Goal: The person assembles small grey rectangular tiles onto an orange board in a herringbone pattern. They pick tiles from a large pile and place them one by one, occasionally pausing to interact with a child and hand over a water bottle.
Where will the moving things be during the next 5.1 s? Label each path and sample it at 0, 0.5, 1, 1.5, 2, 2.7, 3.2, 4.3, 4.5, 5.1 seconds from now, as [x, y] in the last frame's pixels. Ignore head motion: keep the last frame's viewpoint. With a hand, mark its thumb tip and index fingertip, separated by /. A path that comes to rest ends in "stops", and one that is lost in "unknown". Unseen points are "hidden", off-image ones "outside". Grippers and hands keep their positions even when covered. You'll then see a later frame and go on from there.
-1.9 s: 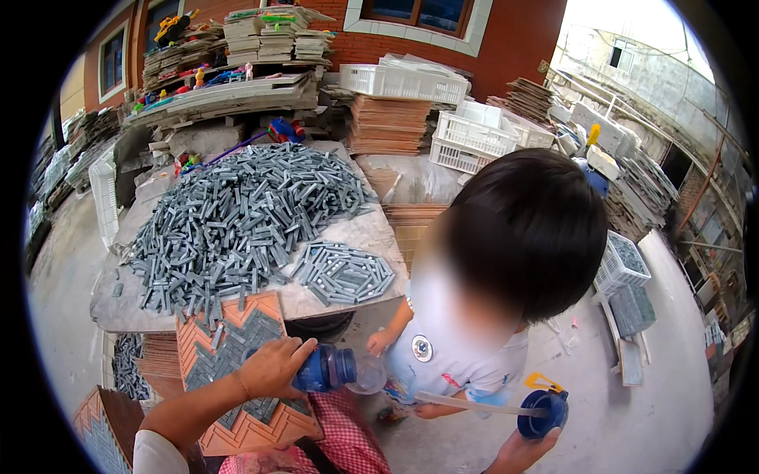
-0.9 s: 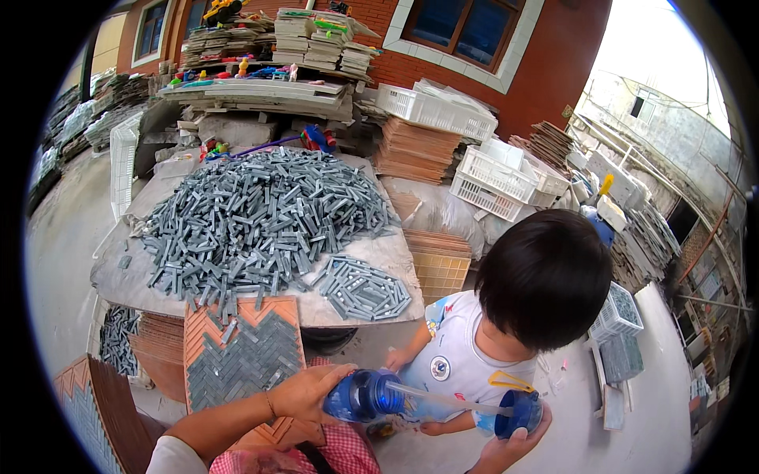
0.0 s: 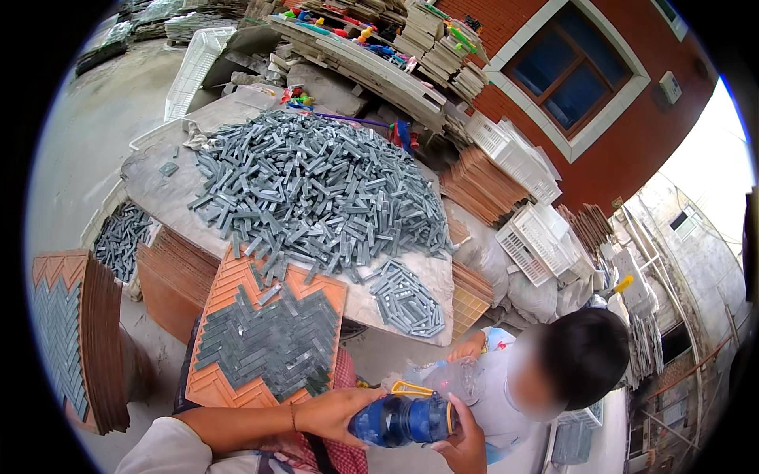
blue water bottle: [385, 422] [371, 434] [357, 409] hidden hidden hidden [363, 388] [446, 250] [452, 259] [440, 250]
blue bottle lid with straw and yellow loop: [436, 419] [418, 432] hidden hidden hidden hidden [395, 369] [467, 231] [477, 240] [463, 230]
left hand: [367, 446]/[387, 390] [352, 459]/[386, 401] [367, 458]/[397, 411] [331, 437]/[348, 363] [314, 433]/[328, 356] [321, 435]/[337, 359] [360, 422]/[358, 359] [166, 341]/[160, 322] [189, 321]/[186, 304] [218, 311]/[217, 308]
right hand: [427, 445]/[455, 399] [413, 460]/[434, 411] [436, 456]/[437, 421] [368, 393]/[377, 351] [348, 383]/[356, 339] [351, 386]/[362, 341] [366, 426]/[407, 362] [431, 255]/[459, 257] [442, 260]/[464, 265] [287, 294]/[281, 287]

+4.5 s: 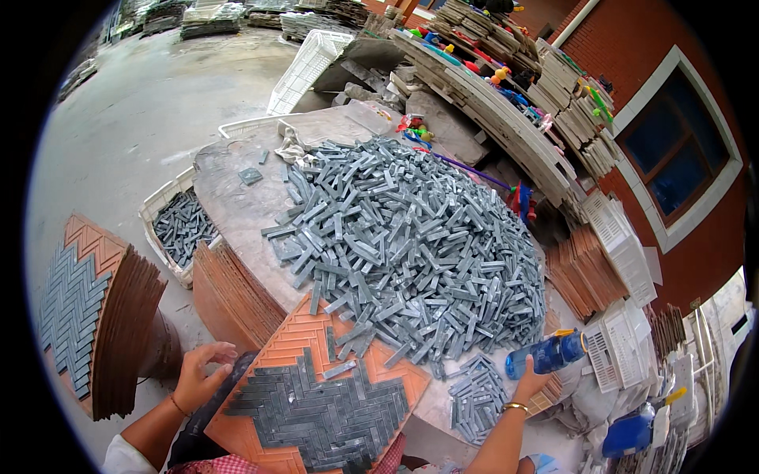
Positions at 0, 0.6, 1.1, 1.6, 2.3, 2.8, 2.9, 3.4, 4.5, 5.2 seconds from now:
small grey tile: hidden hidden [350, 369] [288, 365] hidden hidden hidden hidden hidden hidden
small grey tile: hidden hidden hidden hidden [353, 355] [314, 349] [297, 357] hidden hidden hidden
small grey tile: hidden hidden hidden hidden hidden hidden hidden [341, 350] [324, 357] hidden
left hand: [229, 368]/[230, 349] [267, 368]/[267, 363] [235, 366]/[237, 364] [260, 379]/[262, 373] [276, 370]/[276, 367] [274, 370]/[274, 363] [272, 369]/[272, 358] [284, 360]/[283, 353] [287, 360]/[288, 360] [303, 365]/[303, 358]
right hand: [529, 358]/[548, 366] [354, 367]/[350, 359] [350, 367]/[348, 360] [303, 362]/[298, 357] [347, 355]/[357, 354] [322, 360]/[327, 349] [313, 363]/[313, 353] [329, 352]/[333, 347] [326, 371]/[333, 365] [322, 374]/[329, 366]

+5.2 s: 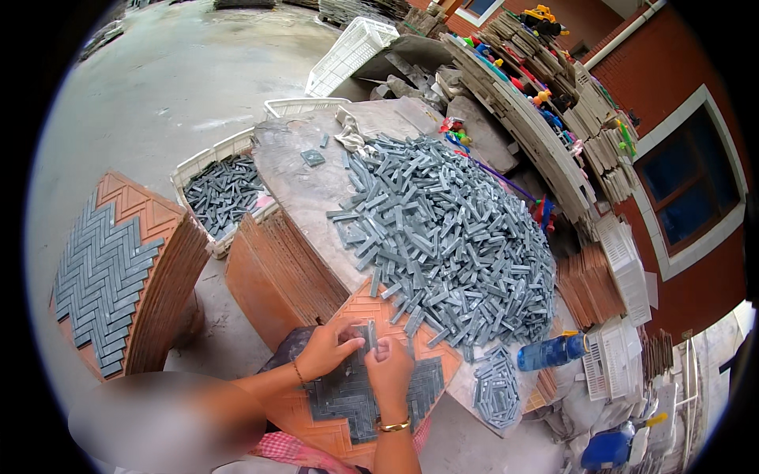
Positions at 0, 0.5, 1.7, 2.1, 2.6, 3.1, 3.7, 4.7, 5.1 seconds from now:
small grey tile: hidden [416, 334] [371, 328] stops
small grey tile: hidden hidden [413, 321] [415, 321] [387, 353] hidden hidden hidden hidden
small grey tile: hidden hidden hidden hidden [409, 317] [409, 317] [395, 343] [387, 342] hidden
left hand: [360, 341]/[360, 335] [264, 214]/[270, 213] [363, 352]/[368, 341] [367, 362]/[375, 339] [364, 360]/[374, 337] [363, 359]/[373, 337] [364, 361]/[373, 339] [363, 360]/[373, 338] [395, 388]/[396, 342]
right hand: [372, 351]/[379, 344] [403, 328]/[409, 327] [377, 339]/[377, 338] [408, 333]/[421, 327] [400, 360]/[402, 349] [398, 344]/[402, 338] [402, 350]/[406, 339] [392, 339]/[396, 338] [424, 372]/[423, 373]

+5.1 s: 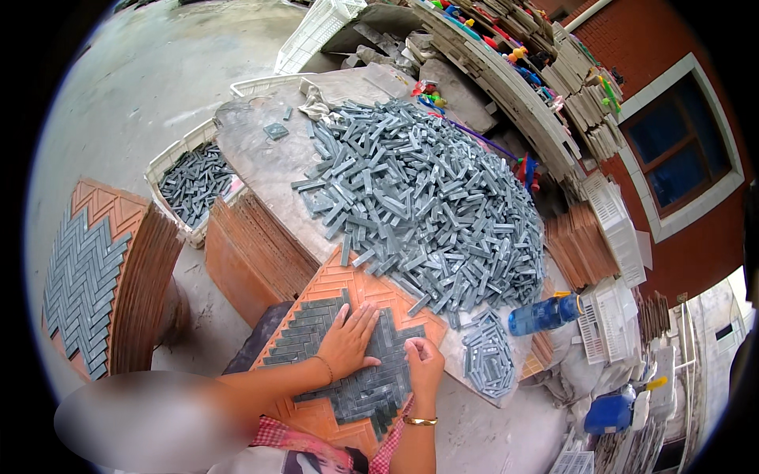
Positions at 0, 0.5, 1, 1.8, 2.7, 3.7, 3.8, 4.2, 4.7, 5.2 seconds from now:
small grey tile: hidden [429, 319] [380, 306] hidden hidden hidden hidden hidden hidden hidden
small grey tile: hidden hidden hidden [382, 275] [358, 291] hidden hidden hidden hidden hidden
small grey tile: hidden hidden hidden hidden hidden [385, 262] [375, 263] [333, 293] [325, 298] [325, 297]
left hand: [379, 362]/[375, 312] [361, 349]/[367, 310] [353, 360]/[357, 324] [357, 358]/[361, 324] [360, 358]/[363, 323] [363, 358]/[363, 321] [361, 360]/[359, 321] [351, 367]/[356, 337] [303, 307]/[304, 299] [305, 311]/[307, 304]
right hand: [408, 342]/[407, 343] [419, 312]/[425, 310] [389, 314]/[391, 304] [374, 276]/[385, 276] [361, 307]/[368, 298] [377, 263]/[388, 258] [374, 273]/[378, 266] [343, 296]/[337, 286] [341, 299]/[337, 289] [342, 299]/[339, 292]

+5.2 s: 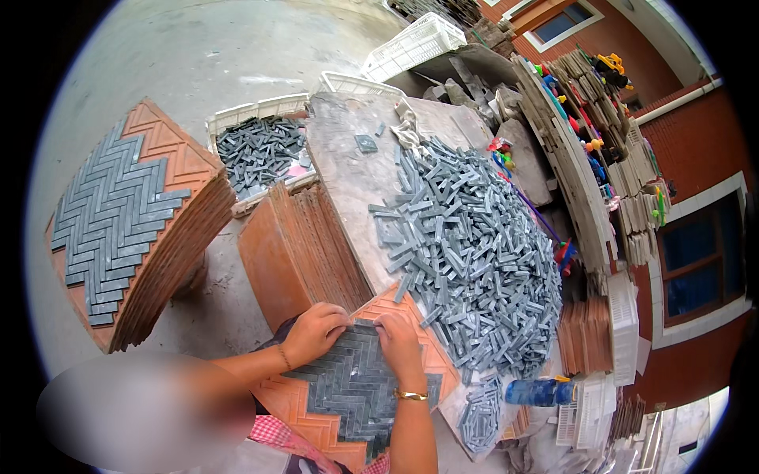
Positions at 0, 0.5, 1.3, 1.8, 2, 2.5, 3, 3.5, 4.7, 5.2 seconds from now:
small grey tile: [403, 288] [405, 293] [383, 317] hidden hidden hidden hidden hidden hidden hidden
small grey tile: hidden hidden hidden hidden [420, 289] [389, 310] [383, 310] hidden hidden hidden
left hand: [343, 330]/[347, 324] [359, 325]/[358, 320] [357, 325]/[362, 316] [363, 321]/[365, 316] [364, 320]/[365, 316] [364, 322]/[365, 318] [363, 321]/[367, 315] [374, 345]/[385, 306] [421, 299]/[431, 283] [407, 357]/[431, 327]
right hand: [379, 329]/[379, 322] [400, 302]/[404, 300] [394, 323]/[394, 311] [398, 305]/[403, 303] [406, 283]/[422, 284] [402, 318]/[403, 308] [402, 309]/[403, 302] [444, 302]/[453, 293] [391, 434]/[393, 429] [387, 430]/[389, 425]

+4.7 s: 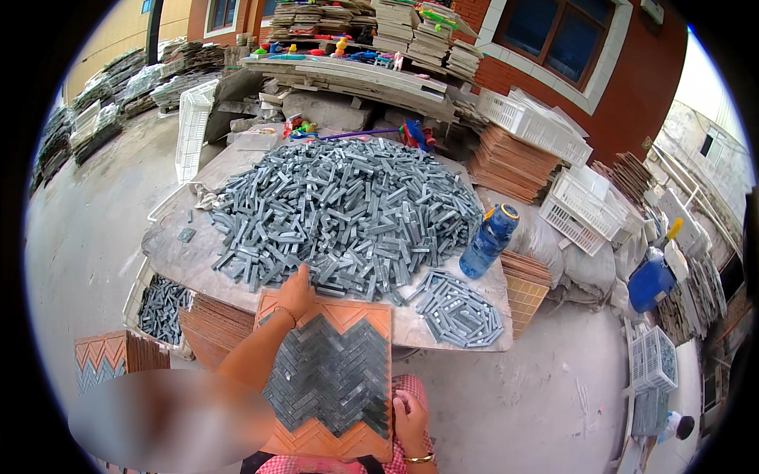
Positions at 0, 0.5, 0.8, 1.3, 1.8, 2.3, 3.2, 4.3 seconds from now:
left hand: [310, 285]/[304, 268] [334, 334]/[326, 297] [341, 354]/[329, 317] [355, 416]/[346, 379] [316, 377]/[303, 342] [386, 380]/[372, 340] [288, 391]/[278, 358] [226, 380]/[229, 387]
right hand: [397, 399]/[399, 392] [398, 397]/[398, 392] [401, 396]/[400, 390] [406, 392]/[405, 388] [410, 392]/[407, 390] [408, 391]/[407, 387] [352, 378]/[368, 349] [426, 419]/[426, 409]

